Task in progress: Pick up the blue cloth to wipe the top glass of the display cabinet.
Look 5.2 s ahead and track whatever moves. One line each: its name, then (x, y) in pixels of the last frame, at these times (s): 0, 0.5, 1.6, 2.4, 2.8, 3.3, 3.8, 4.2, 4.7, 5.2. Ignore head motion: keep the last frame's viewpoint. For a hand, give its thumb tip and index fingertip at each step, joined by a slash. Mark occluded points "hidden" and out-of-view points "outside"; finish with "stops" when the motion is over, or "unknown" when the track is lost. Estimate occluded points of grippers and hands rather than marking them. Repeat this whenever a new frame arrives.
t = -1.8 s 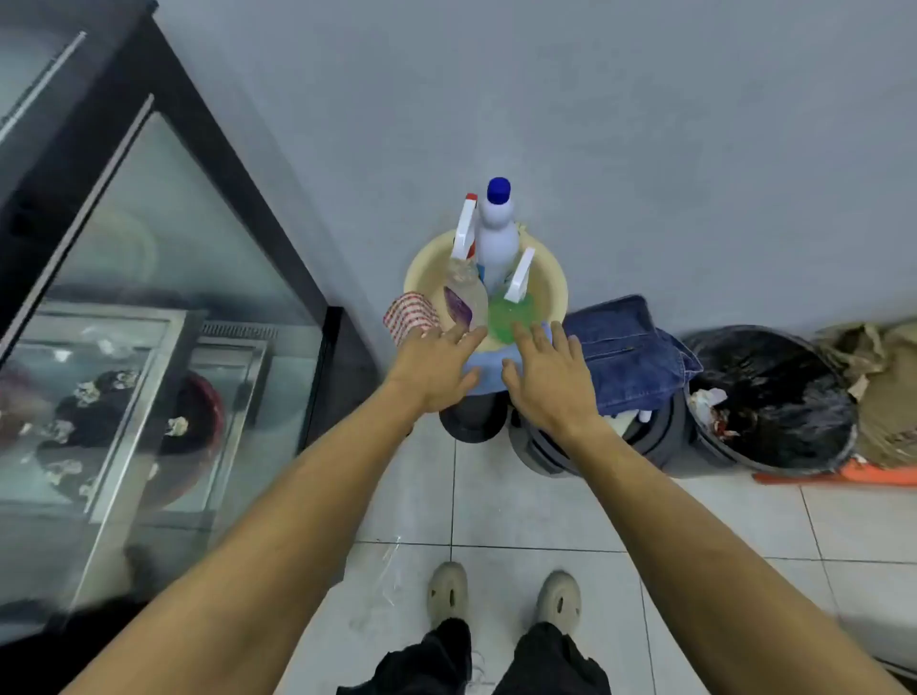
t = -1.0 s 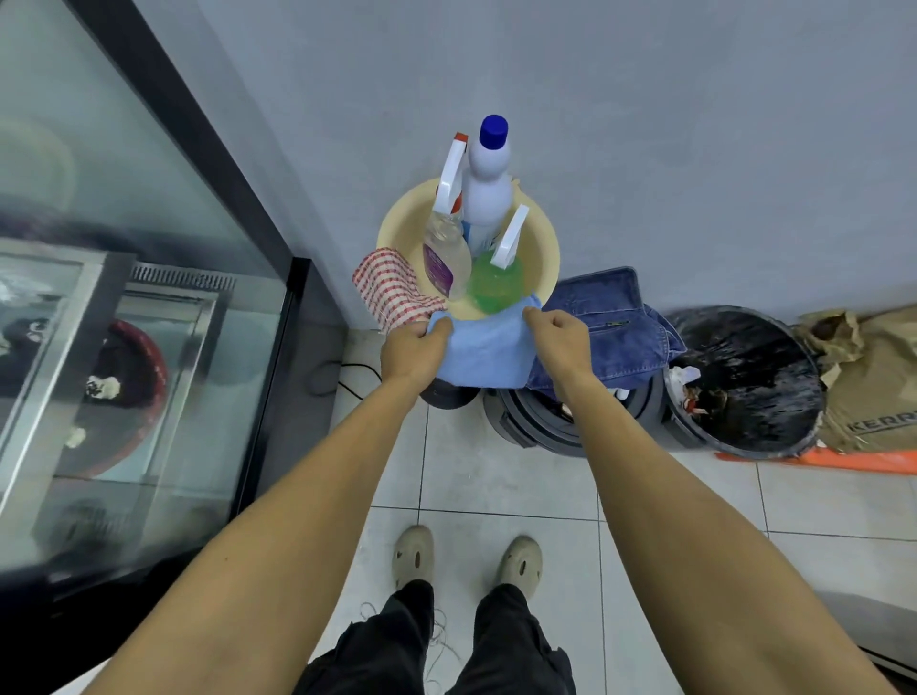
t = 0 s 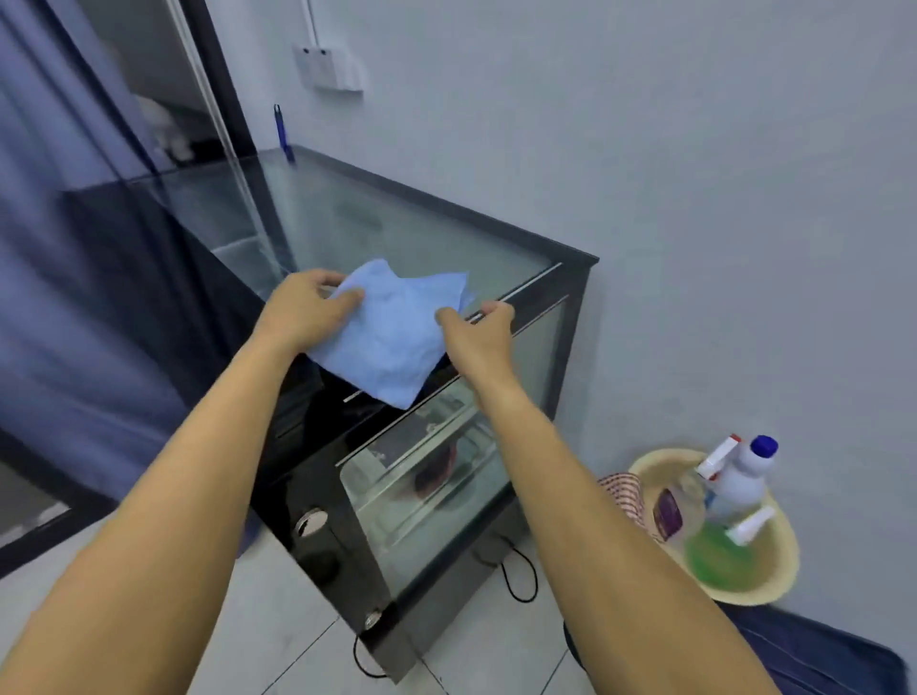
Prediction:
light blue cloth: (393, 330) (381, 340) (368, 348) (474, 280) (264, 356) (311, 319) (311, 315) (357, 359) (232, 351) (435, 234)
left hand: (361, 290)/(356, 283) (319, 319)/(327, 305) (323, 291)/(348, 278) (348, 252)/(375, 238) (370, 241)/(391, 231) (367, 245)/(389, 231) (365, 247)/(386, 233) (362, 246)/(383, 232) (365, 240)/(389, 231) (369, 230)/(391, 221)
right hand: (439, 313)/(461, 309) (340, 326)/(373, 300) (339, 323)/(388, 307) (457, 261)/(498, 263) (239, 364)/(281, 324) (291, 303)/(331, 277) (290, 296)/(337, 279) (343, 323)/(410, 324) (222, 345)/(275, 321) (412, 220)/(447, 217)

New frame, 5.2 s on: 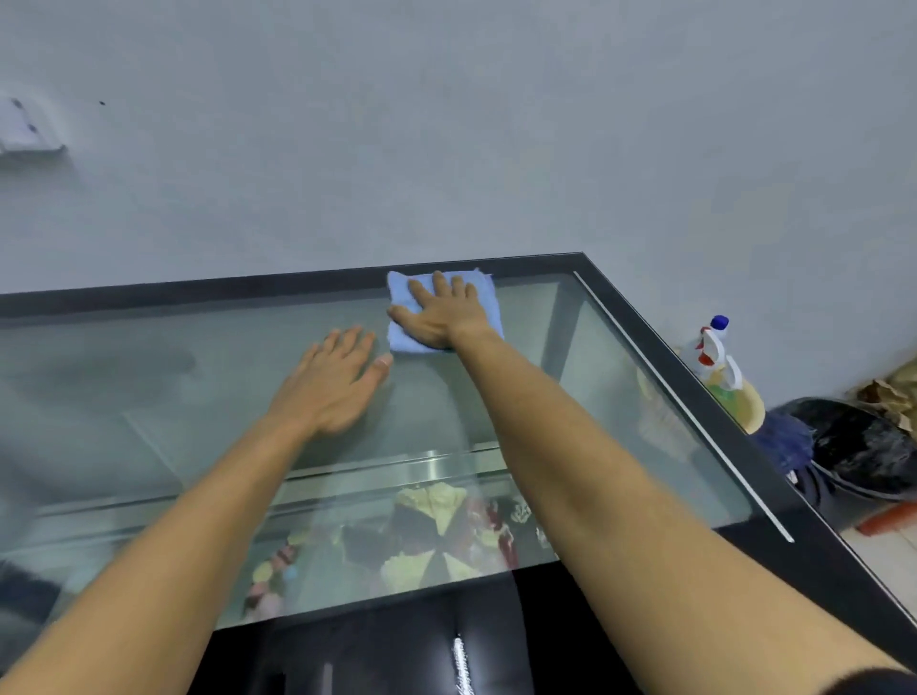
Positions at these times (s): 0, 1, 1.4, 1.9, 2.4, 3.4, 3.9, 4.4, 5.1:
light blue cloth: (444, 311) (489, 459) (521, 337) (577, 361) (629, 435) (417, 307) (564, 299) (580, 364) (564, 348)
left hand: (379, 356)/(366, 329) (350, 346)/(341, 319) (354, 341)/(341, 318) (359, 347)/(343, 320) (358, 354)/(344, 324) (348, 339)/(342, 310) (359, 340)/(344, 308) (364, 336)/(352, 304) (362, 336)/(352, 306)
right hand: (398, 311)/(417, 285) (446, 480)/(429, 412) (469, 335)/(487, 299) (518, 352)/(536, 318) (576, 410)/(580, 386) (380, 304)/(393, 280) (525, 291)/(538, 274) (543, 371)/(538, 330) (529, 356)/(519, 318)

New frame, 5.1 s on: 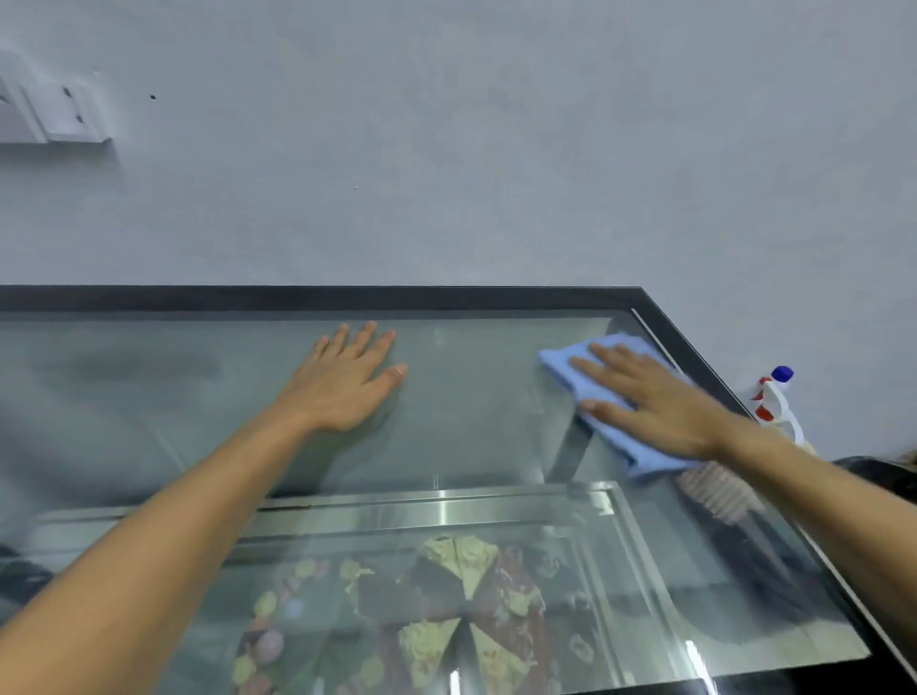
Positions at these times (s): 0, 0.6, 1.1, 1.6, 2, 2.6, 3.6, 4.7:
light blue cloth: (628, 401) (541, 427) (516, 453) (502, 465) (676, 529) (598, 638) outside (617, 430)
left hand: (399, 365)/(390, 330) (395, 347)/(387, 328) (395, 361)/(387, 329) (397, 374)/(384, 336) (375, 405)/(369, 361) (360, 414)/(361, 373) (331, 429)/(341, 385) (267, 373)/(266, 338)
right hand: (588, 407)/(575, 360) (506, 443)/(490, 383) (468, 475)/(454, 406) (440, 475)/(452, 401) (613, 532)/(596, 442) (518, 660)/(511, 523) outside (540, 411)/(586, 377)

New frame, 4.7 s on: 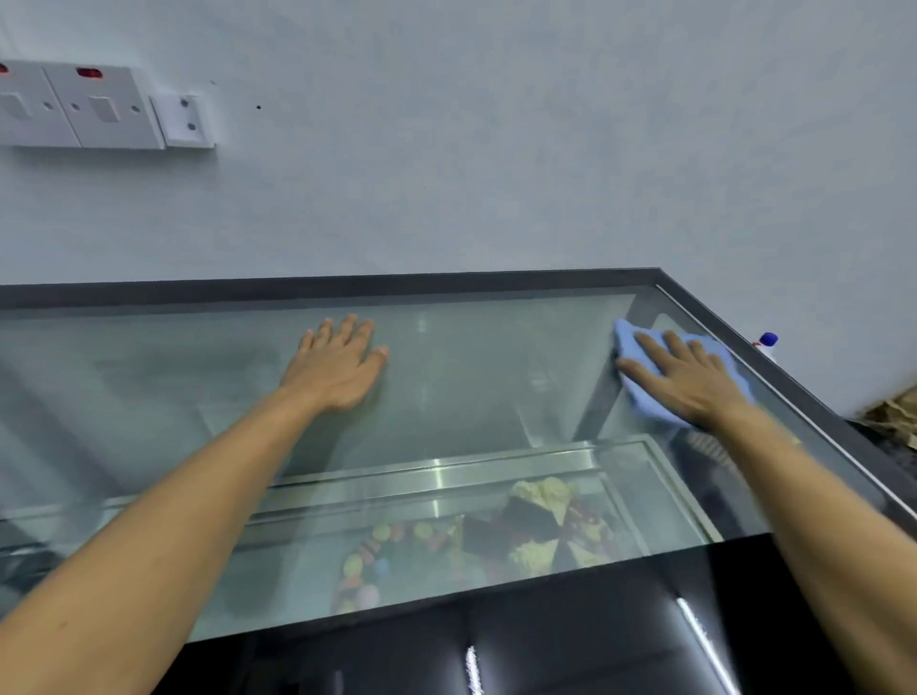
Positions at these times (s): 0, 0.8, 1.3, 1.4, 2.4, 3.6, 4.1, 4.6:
light blue cloth: (679, 373) (621, 320) (507, 300) (594, 298) (676, 320) (456, 504) (415, 487) (444, 488)
left hand: (379, 345)/(364, 318) (375, 346)/(363, 318) (376, 343)/(352, 316) (380, 345)/(355, 314) (360, 332)/(349, 306) (333, 332)/(333, 315) (333, 360)/(327, 330) (332, 393)/(320, 355)
right hand: (622, 360)/(640, 338) (584, 307)/(595, 294) (480, 296)/(486, 277) (562, 289)/(575, 276) (630, 319)/(640, 296) (396, 538)/(382, 451) (347, 491)/(366, 420) (365, 494)/(386, 421)

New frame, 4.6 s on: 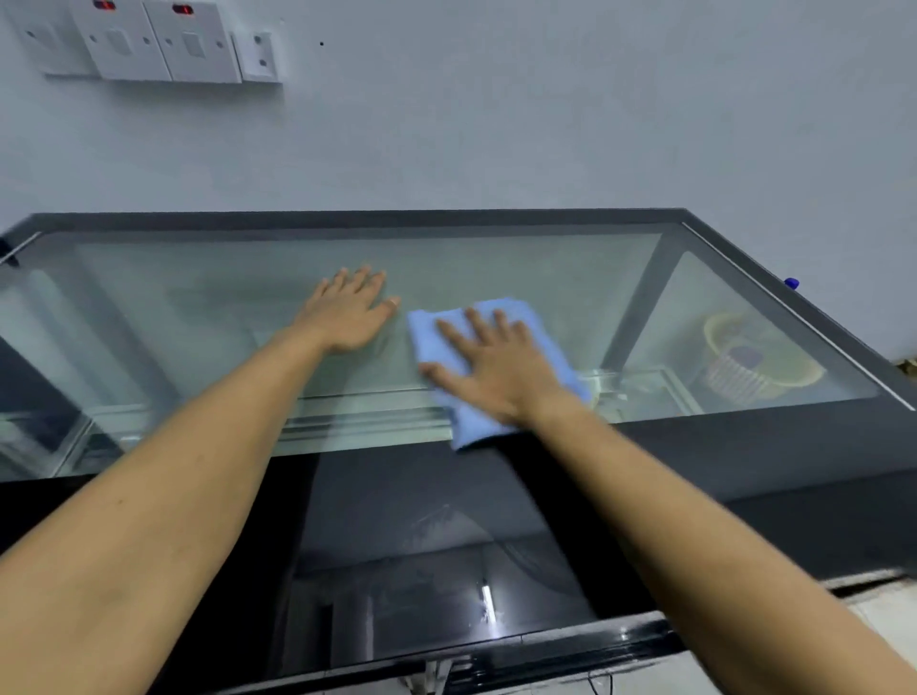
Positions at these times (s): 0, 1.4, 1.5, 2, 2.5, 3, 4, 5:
light blue cloth: (491, 368) (560, 455) (633, 405) (497, 384) (427, 265) (587, 255) (557, 239) (476, 335)
left hand: (391, 298)/(377, 270) (370, 297)/(372, 274) (367, 297)/(369, 274) (350, 272)/(353, 253) (337, 252)/(334, 239) (342, 264)/(329, 239) (328, 256)/(317, 234) (321, 259)/(319, 237)
right hand: (429, 367)/(441, 316) (499, 477)/(481, 400) (578, 408)/(561, 352) (443, 396)/(433, 339) (379, 261)/(399, 236) (546, 246)/(568, 231) (514, 222)/(541, 214) (437, 341)/(427, 298)

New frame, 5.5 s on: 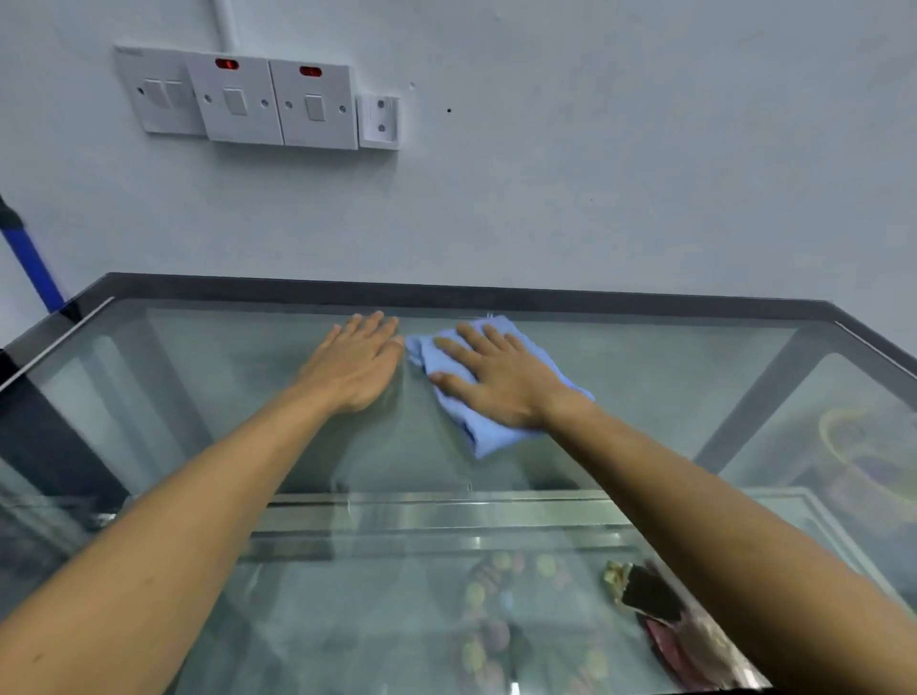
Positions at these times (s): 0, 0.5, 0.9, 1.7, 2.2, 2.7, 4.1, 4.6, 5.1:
light blue cloth: (493, 381) (549, 319) (583, 427) (695, 494) outside outside (453, 472) (446, 333) (587, 337)
left hand: (393, 340)/(390, 315) (384, 343)/(386, 317) (379, 348)/(368, 315) (349, 361)/(344, 328) (344, 366)/(339, 333) (344, 367)/(338, 333) (323, 346)/(333, 318) (316, 348)/(320, 315) (288, 340)/(292, 308)
right hand: (443, 375)/(445, 335) (504, 305)/(528, 288) (537, 426)/(528, 372) (642, 477)/(620, 415) outside outside/(293, 597) (388, 484)/(391, 412) (389, 325)/(413, 300) (535, 318)/(563, 299)

